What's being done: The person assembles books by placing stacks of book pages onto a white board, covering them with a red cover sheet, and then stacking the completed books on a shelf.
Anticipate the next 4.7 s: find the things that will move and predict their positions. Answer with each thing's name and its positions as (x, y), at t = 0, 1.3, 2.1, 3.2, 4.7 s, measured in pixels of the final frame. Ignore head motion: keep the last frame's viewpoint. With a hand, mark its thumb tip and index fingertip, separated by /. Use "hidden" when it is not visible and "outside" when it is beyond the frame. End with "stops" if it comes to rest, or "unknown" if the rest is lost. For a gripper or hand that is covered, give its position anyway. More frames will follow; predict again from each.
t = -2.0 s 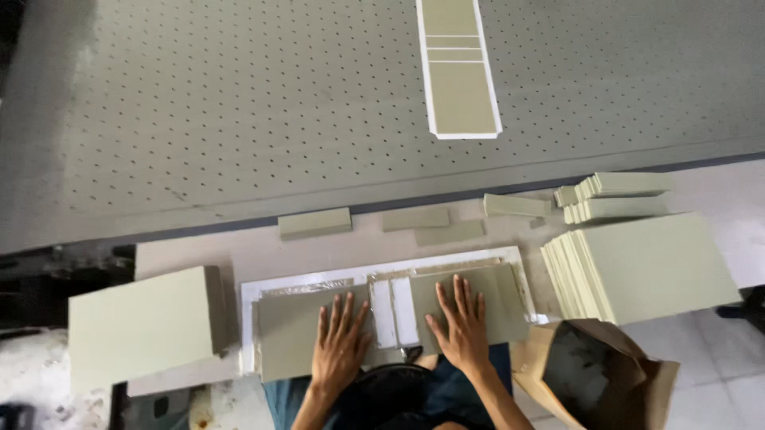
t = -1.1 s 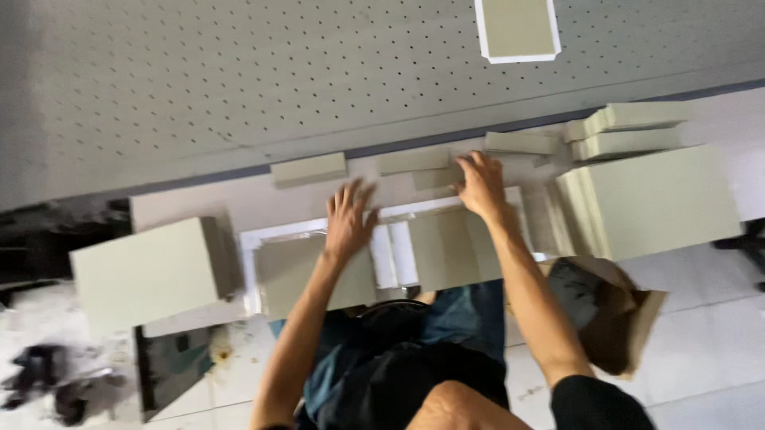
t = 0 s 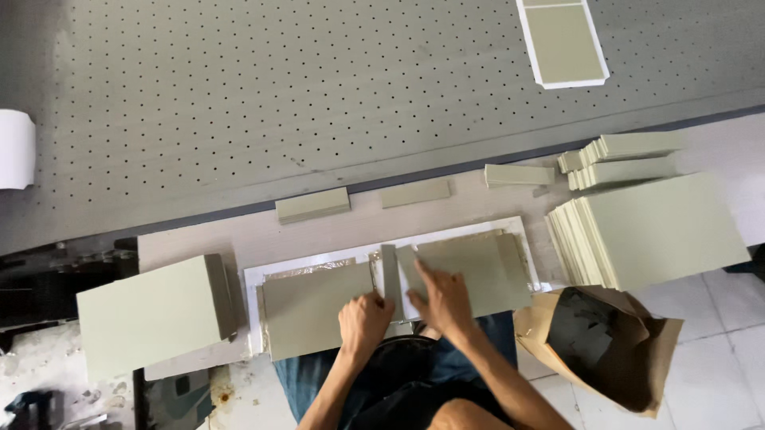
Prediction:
narrow grey cardboard strip: (391, 279) (384, 305) (382, 293) (385, 305) (385, 305)
narrow grey cardboard strip: (411, 279) (406, 302) (407, 289) (406, 301) (406, 301)
red cover sheet with white back: (16, 149) (16, 149) (16, 149) (16, 149) (190, 125)
left hand: (387, 301)/(381, 308) (392, 316)/(390, 282) (388, 301)/(388, 270) (340, 283)/(320, 258) (339, 155)/(322, 123)
right hand: (409, 292)/(417, 261) (413, 323)/(398, 287) (405, 282)/(398, 252) (440, 258)/(453, 229) (443, 258)/(456, 229)

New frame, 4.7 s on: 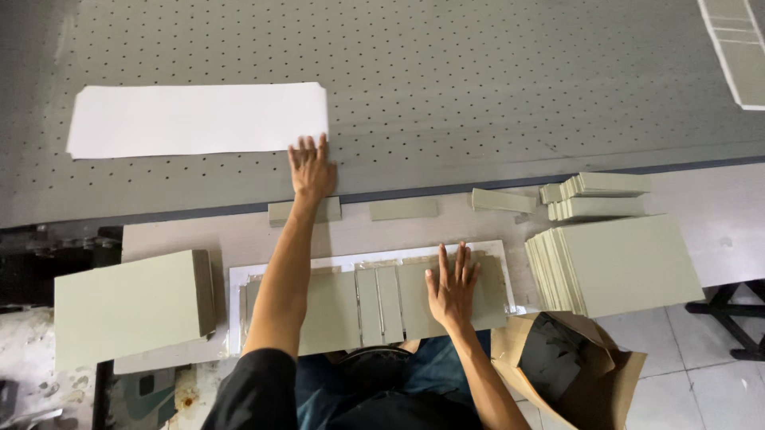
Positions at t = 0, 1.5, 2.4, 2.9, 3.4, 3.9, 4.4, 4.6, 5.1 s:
red cover sheet with white back: (200, 119) (438, 284) (337, 305) (348, 302) (382, 296) (389, 297) (376, 298) (365, 298) (363, 305)
left hand: (335, 164)/(323, 132) (291, 265)/(267, 258) (240, 313)/(245, 285) (245, 310)/(248, 285) (249, 302)/(249, 282) (258, 301)/(250, 281) (288, 300)/(265, 275) (379, 306)/(372, 277) (355, 288)/(356, 265)

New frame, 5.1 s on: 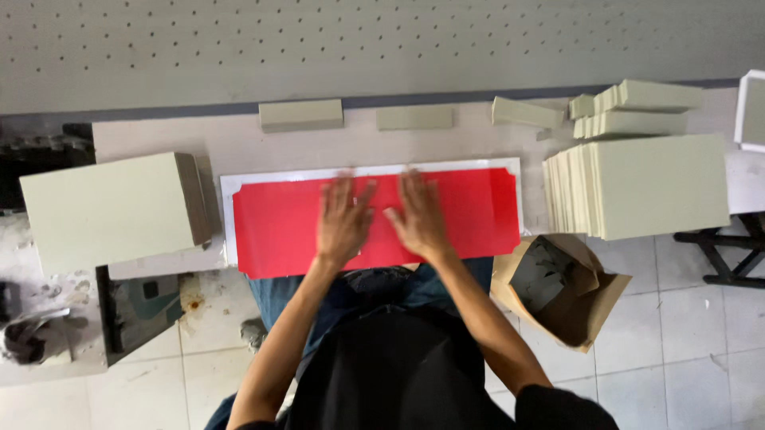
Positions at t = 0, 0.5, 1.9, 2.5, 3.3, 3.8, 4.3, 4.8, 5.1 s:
red cover sheet with white back: (378, 222) (377, 220) (597, 51) stops
large grey cardboard panel: hidden hidden hidden (107, 221) (108, 223) (225, 229) (302, 233) stops
large grey cardboard panel: hidden hidden hidden (640, 192) (640, 192) (689, 224) (444, 233) (465, 230) (462, 233)
left hand: (363, 205)/(365, 180) (344, 201)/(341, 174) unknown
right hand: (393, 210)/(406, 179) (362, 232)/(366, 192) (417, 52)/(428, 26) (154, 257)/(194, 228) (550, 204)/(606, 181) (726, 298)/(731, 281) (424, 271)/(424, 241) (420, 255)/(434, 224) (432, 218)/(440, 192)

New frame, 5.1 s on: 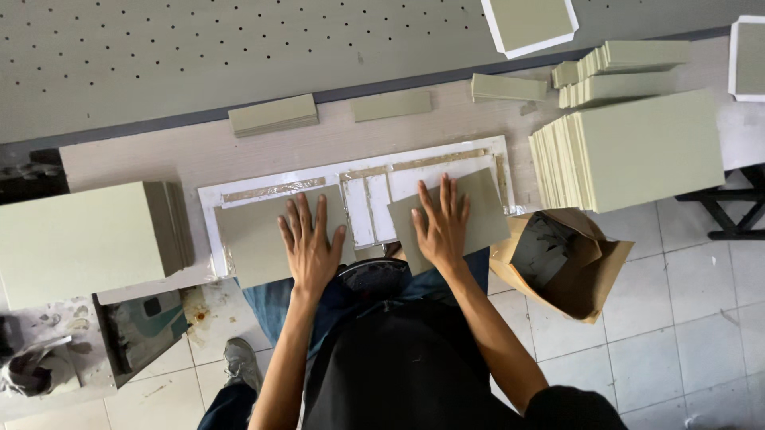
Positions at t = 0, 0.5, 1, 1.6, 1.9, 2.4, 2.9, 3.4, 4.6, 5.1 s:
large grey cardboard panel: (449, 221) (442, 201) stops
narrow grey cardboard strip: hidden hidden hidden (270, 113) (274, 110) (326, 172) (358, 219) (362, 220) (358, 227) (357, 215)
narrow grey cardboard strip: hidden hidden hidden (392, 105) (390, 106) (389, 149) (382, 216) (383, 219) (380, 223) (382, 212)
narrow grey cardboard strip: (391, 105) (391, 105) (391, 105) (391, 105) (391, 105) (381, 136) stops
left hand: (342, 229)/(322, 198) (344, 227)/(324, 195) (345, 227)/(322, 195) (329, 202)/(317, 178) (290, 130)/(277, 101) (317, 166)/(313, 177) (370, 221)/(352, 208) (379, 251)/(364, 213) (365, 233)/(369, 200) (365, 220)/(365, 184)
right hand: (416, 210)/(421, 182) (408, 177)/(419, 148) (401, 176)/(417, 143) (428, 159)/(448, 127) (402, 124)/(402, 98) (407, 163)/(407, 158) (394, 231)/(395, 201) (398, 235)/(395, 206) (383, 234)/(374, 204) (392, 223)/(374, 192)

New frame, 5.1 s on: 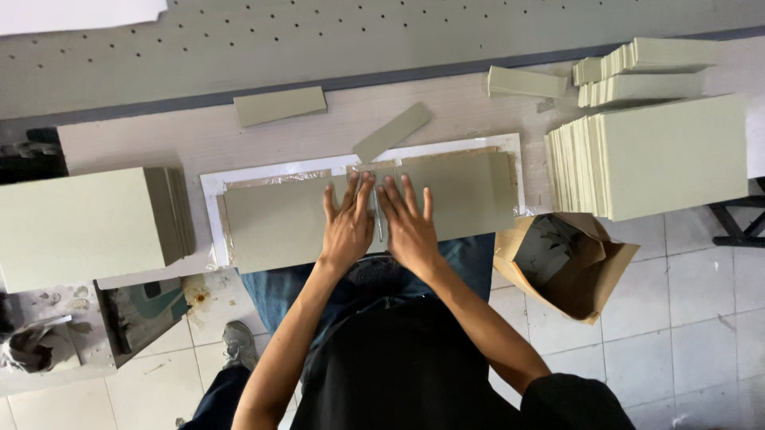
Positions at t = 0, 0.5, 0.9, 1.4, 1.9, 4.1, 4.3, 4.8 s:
narrow grey cardboard strip: (392, 131) (394, 136) (406, 127) (406, 138) hidden hidden hidden hidden
small stack of grey cardboard strips: (527, 82) (524, 86) (457, 100) (407, 130) (421, 124) stops
small stack of grey cardboard strips: (280, 106) (280, 106) (280, 106) (286, 114) (305, 136) (298, 143) stops
red cover sheet with white back: (79, 14) (79, 14) (79, 14) (79, 14) (79, 14) (526, 241) (393, 252) (346, 237)
left hand: (370, 216)/(372, 178) (382, 185)/(371, 146) (383, 144)/(379, 119) (293, 135)/(291, 103) (311, 158)/(308, 121) (320, 186)/(290, 172) (247, 231)/(242, 211) (216, 232)/(212, 202)
right hand: (398, 220)/(381, 187) (518, 108)/(522, 71) (457, 123)/(458, 90) (415, 146)/(405, 115) (427, 142)/(418, 111) unknown

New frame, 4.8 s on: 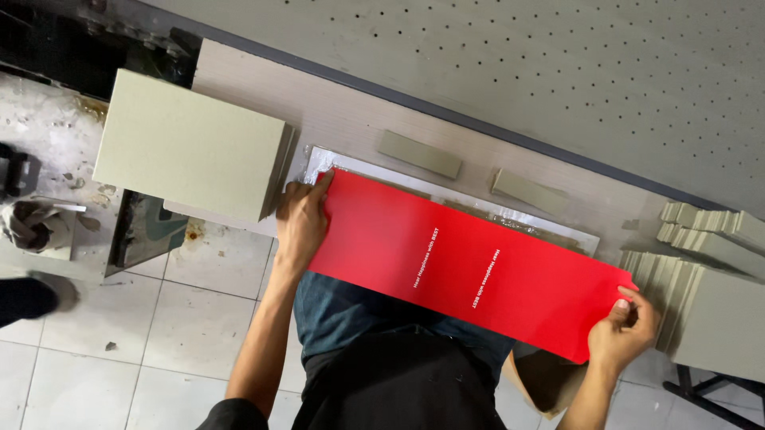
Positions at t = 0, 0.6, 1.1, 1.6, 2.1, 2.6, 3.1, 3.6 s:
red cover sheet with white back: (457, 268) (456, 261) (468, 256) (474, 254) (473, 255) (483, 265) (466, 257) (465, 253)
left hand: (316, 201)/(328, 172) (316, 203)/(329, 169) (330, 198)/(335, 175) (337, 195)/(337, 166) (345, 200)/(338, 169) (370, 213)/(367, 184) (377, 196)/(362, 164) (452, 228)/(466, 203)
right hand: (626, 305)/(621, 290) (618, 297)/(613, 283) (606, 271)/(600, 262) (595, 269)/(595, 248) (595, 269)/(595, 248) (566, 261)/(604, 252) (557, 251)/(589, 242) (441, 342)/(443, 302)

